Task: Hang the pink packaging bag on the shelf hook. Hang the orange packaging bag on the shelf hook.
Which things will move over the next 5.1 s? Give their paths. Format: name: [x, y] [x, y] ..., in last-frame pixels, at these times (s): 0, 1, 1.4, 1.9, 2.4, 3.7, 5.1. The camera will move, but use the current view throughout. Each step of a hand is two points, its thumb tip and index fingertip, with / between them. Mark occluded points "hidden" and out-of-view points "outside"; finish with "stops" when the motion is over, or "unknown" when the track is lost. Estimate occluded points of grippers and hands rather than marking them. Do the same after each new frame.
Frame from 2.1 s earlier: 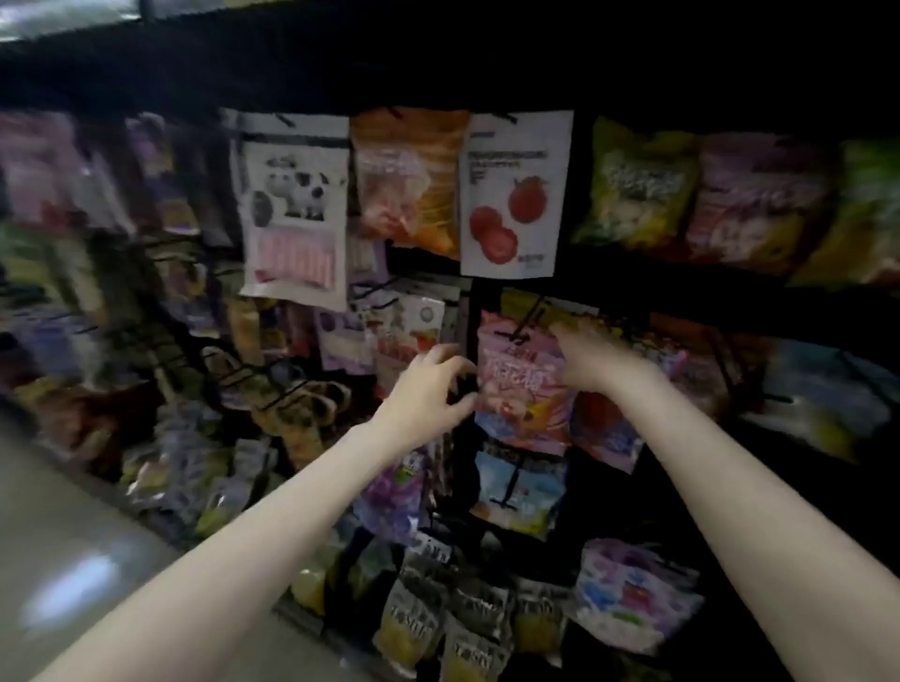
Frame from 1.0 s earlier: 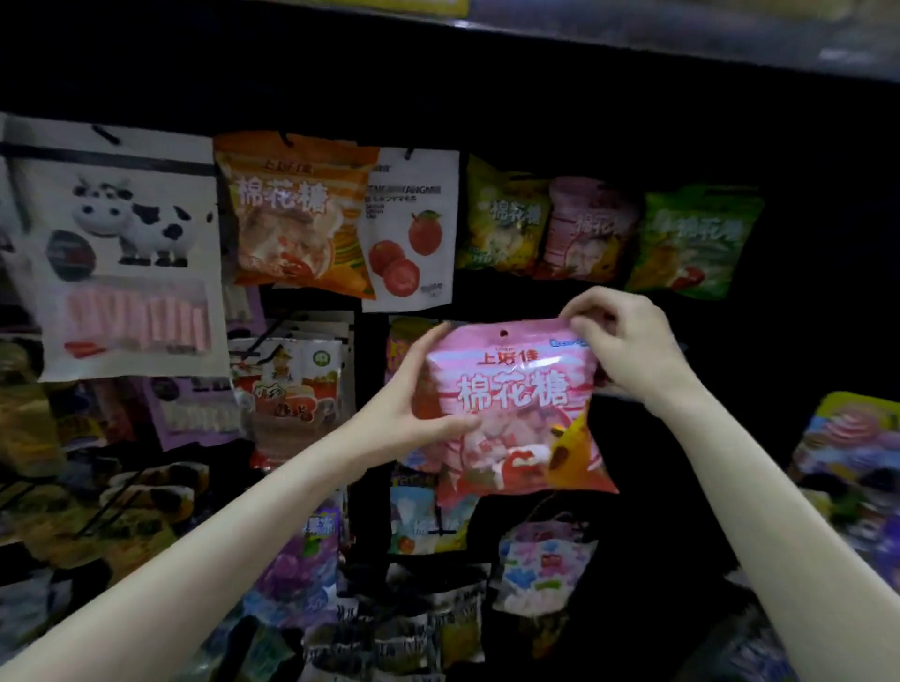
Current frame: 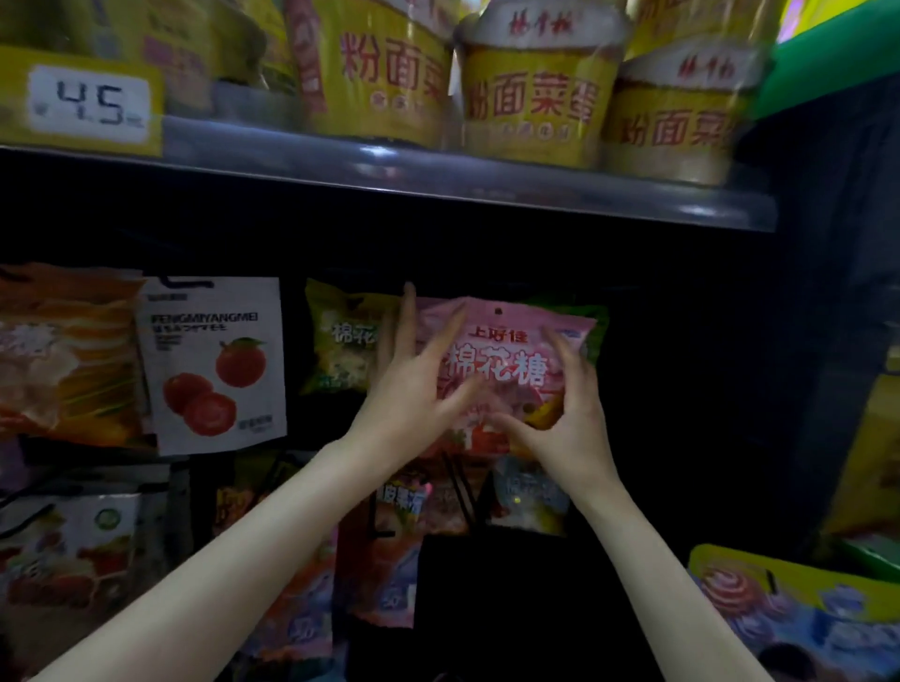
pink marshmallow bag: [499, 377] [463, 361] [472, 361] stops
orange-pink strawberry jelly pouch: [288, 591] [288, 591] [288, 591] [288, 591] [264, 599] [382, 639] [377, 622]
left hand: [487, 372]/[469, 297] [374, 460]/[376, 421] [341, 546]/[351, 509] [267, 608]/[285, 563] [141, 652]/[177, 588] [353, 594]/[363, 531] [340, 598]/[360, 531]
right hand: [477, 407]/[539, 324] [482, 414]/[513, 363] [408, 538]/[407, 490] [384, 536]/[429, 490] [278, 568]/[277, 588] [429, 564]/[425, 541] [422, 574]/[409, 519]

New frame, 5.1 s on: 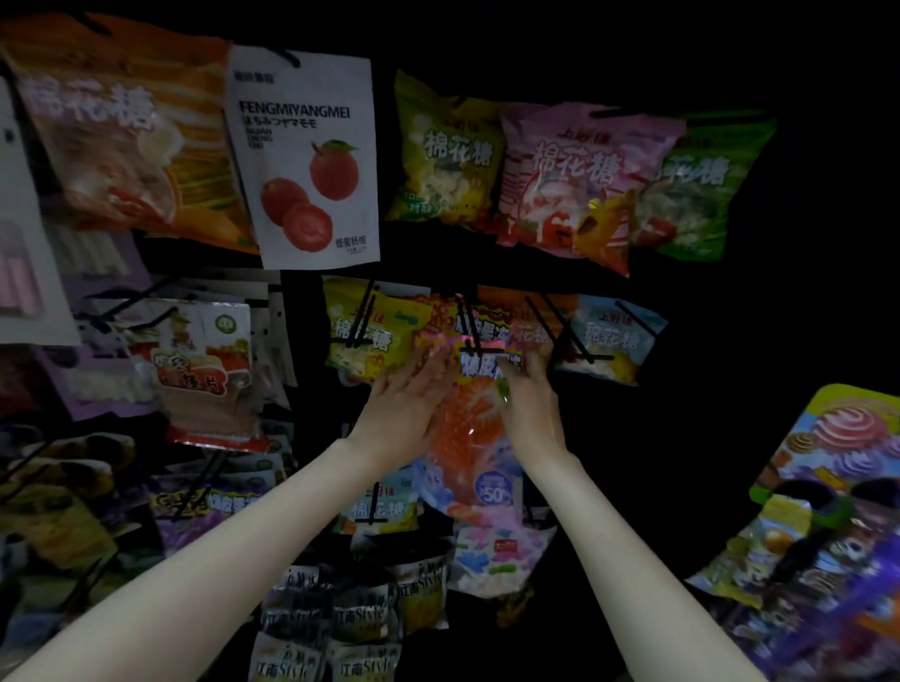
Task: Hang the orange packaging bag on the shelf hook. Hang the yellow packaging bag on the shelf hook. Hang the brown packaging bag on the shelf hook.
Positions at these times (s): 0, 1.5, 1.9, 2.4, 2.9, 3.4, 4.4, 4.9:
orange-pink strawberry jelly pouch: [471, 429] [455, 397] stops
yellow marshmallow bag: [374, 330] [326, 337] [324, 402] [371, 327] [466, 182] [469, 185] [490, 181] [468, 167]
left hand: [443, 405]/[460, 351] [197, 436]/[230, 410] [250, 402]/[247, 354] [272, 335]/[293, 249] [370, 162]/[340, 53] [472, 102]/[475, 75] [478, 113]/[481, 78] [374, 246]/[388, 192]
right hand: [517, 393]/[504, 346] [332, 342]/[359, 348] [324, 390]/[377, 373] [427, 322]/[483, 244] [462, 223]/[563, 107] [469, 215]/[547, 91] [481, 217]/[569, 92] [479, 217]/[528, 137]

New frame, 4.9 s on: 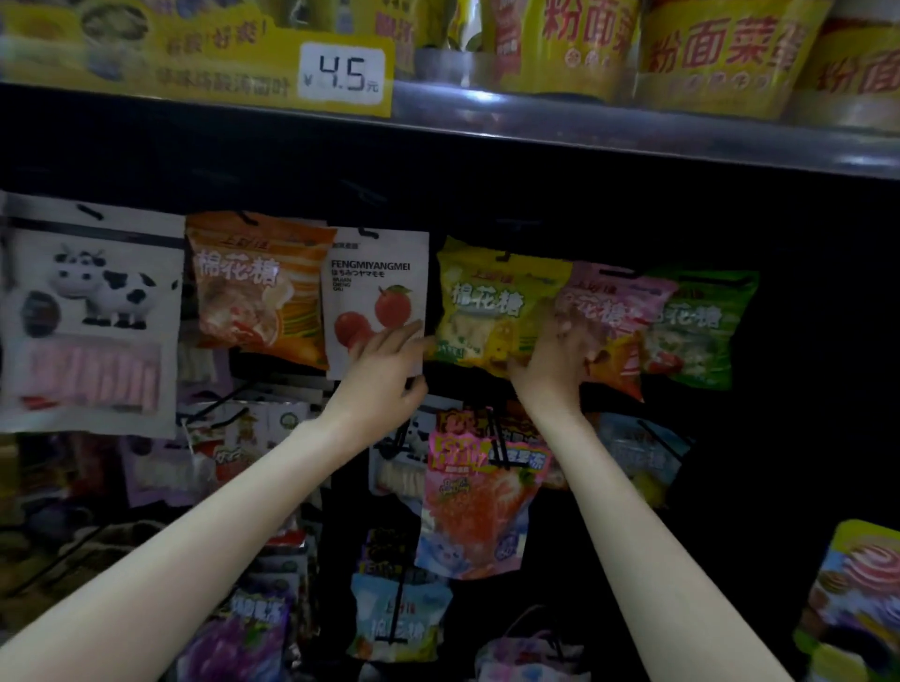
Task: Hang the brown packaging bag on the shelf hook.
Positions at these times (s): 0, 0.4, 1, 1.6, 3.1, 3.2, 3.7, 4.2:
orange-brown marshmallow bag: [259, 287] [259, 287] [251, 293] [380, 341] [599, 542] [592, 541] [592, 538] [568, 482]
left hand: [422, 371]/[436, 330] [306, 385]/[316, 363] [169, 341]/[165, 290] [316, 367]/[307, 300] [514, 483]/[511, 457] [513, 484]/[510, 457] [525, 485]/[509, 466] [492, 501]/[501, 455]
right hand: [508, 349]/[548, 291] [376, 372]/[404, 319] [217, 302]/[279, 273] [376, 364]/[475, 314] [602, 557]/[667, 491] [593, 554]/[661, 487] [596, 545]/[660, 495] [585, 527]/[621, 493]

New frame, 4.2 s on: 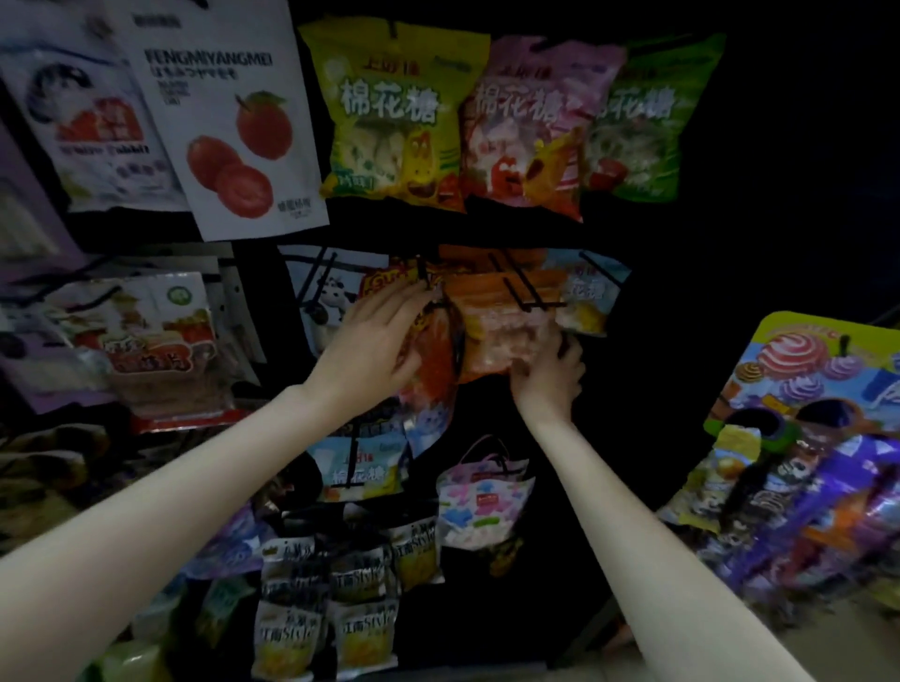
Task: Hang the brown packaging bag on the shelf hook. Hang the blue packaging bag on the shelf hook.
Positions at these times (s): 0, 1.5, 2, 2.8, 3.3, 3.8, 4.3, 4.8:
orange-brown marshmallow bag: [506, 321] [481, 307] stops
blue marshmallow bag: [360, 465] [344, 467] [331, 492] [286, 500] [454, 420] [624, 365] [607, 363] [621, 363]
left hand: [417, 346]/[425, 297] [167, 515]/[192, 490] [253, 505]/[261, 469] [211, 437]/[213, 431] [336, 330]/[343, 332] [551, 318]/[560, 289] [551, 332]/[564, 296] [551, 330]/[567, 287]
right hand: [522, 360]/[558, 323] [334, 447]/[327, 429] [340, 462]/[339, 464] [267, 480]/[338, 424] [413, 473]/[517, 379] [626, 388]/[724, 332] [640, 375]/[710, 331] [654, 368]/[717, 346]

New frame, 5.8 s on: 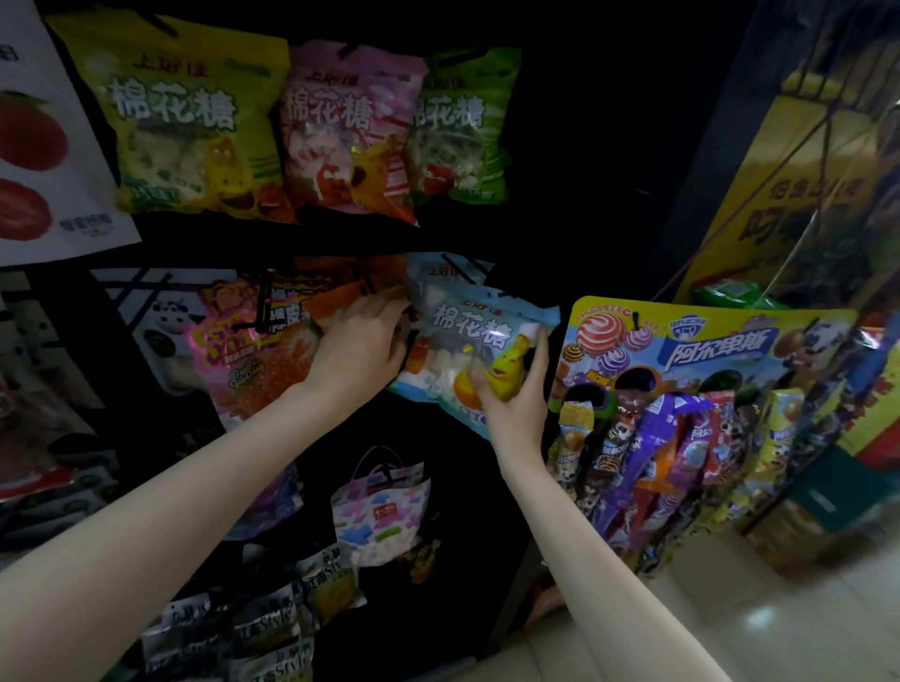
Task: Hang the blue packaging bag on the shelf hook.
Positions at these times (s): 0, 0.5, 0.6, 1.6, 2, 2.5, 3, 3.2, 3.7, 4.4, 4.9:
blue marshmallow bag: [471, 354] [482, 348] [482, 348] [497, 361] [497, 366] [497, 362] [495, 367] [499, 361] [484, 377] [497, 362] [490, 360]
left hand: [396, 337]/[403, 294] [399, 349]/[403, 297] [400, 349]/[400, 300] [459, 331]/[460, 314] [505, 328]/[504, 302] [507, 328]/[507, 302] [497, 322]/[497, 310] [506, 320]/[507, 297] [498, 336]/[499, 318] [504, 317]/[509, 295] [499, 318]/[503, 299]
right hand: [472, 365]/[538, 322] [484, 347]/[550, 314] [484, 347]/[545, 315] [498, 360]/[551, 327] [497, 365]/[548, 327] [493, 365]/[553, 329] [497, 373]/[551, 333] [499, 367]/[556, 329] [492, 378]/[539, 340] [500, 364]/[552, 327] [495, 366]/[540, 330]

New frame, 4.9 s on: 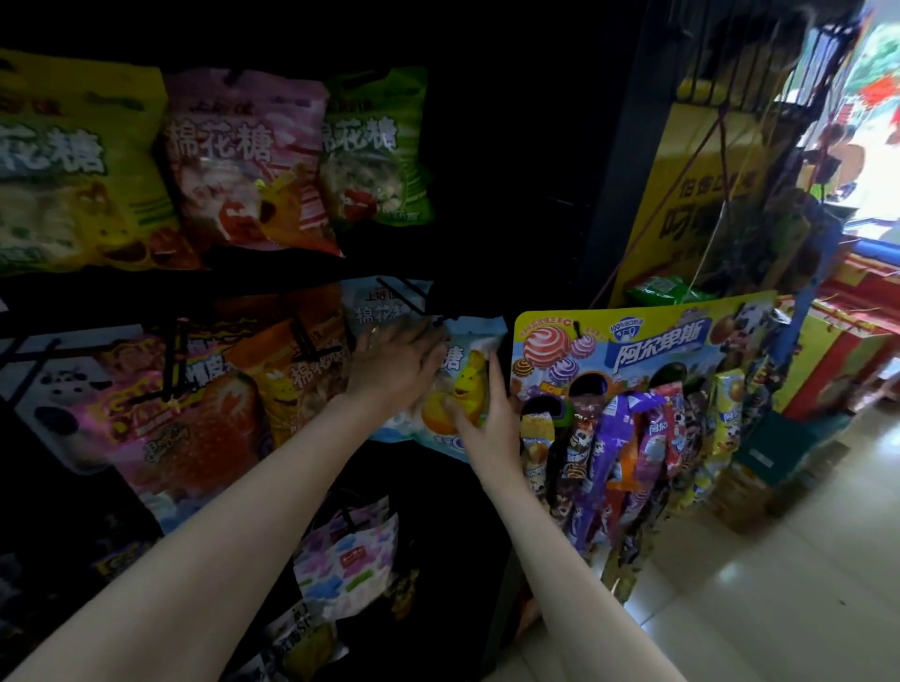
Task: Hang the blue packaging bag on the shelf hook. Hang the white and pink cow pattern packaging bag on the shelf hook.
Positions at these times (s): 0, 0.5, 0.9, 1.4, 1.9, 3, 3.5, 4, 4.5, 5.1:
blue marshmallow bag: [440, 384] [421, 351] [401, 346] stops
left hand: [442, 342]/[444, 320] [390, 376]/[393, 357] [244, 493]/[255, 470] outside outside unknown
right hand: [445, 393]/[486, 349] [422, 365]/[458, 316] [358, 433]/[386, 385] outside/[56, 511] outside outside unknown

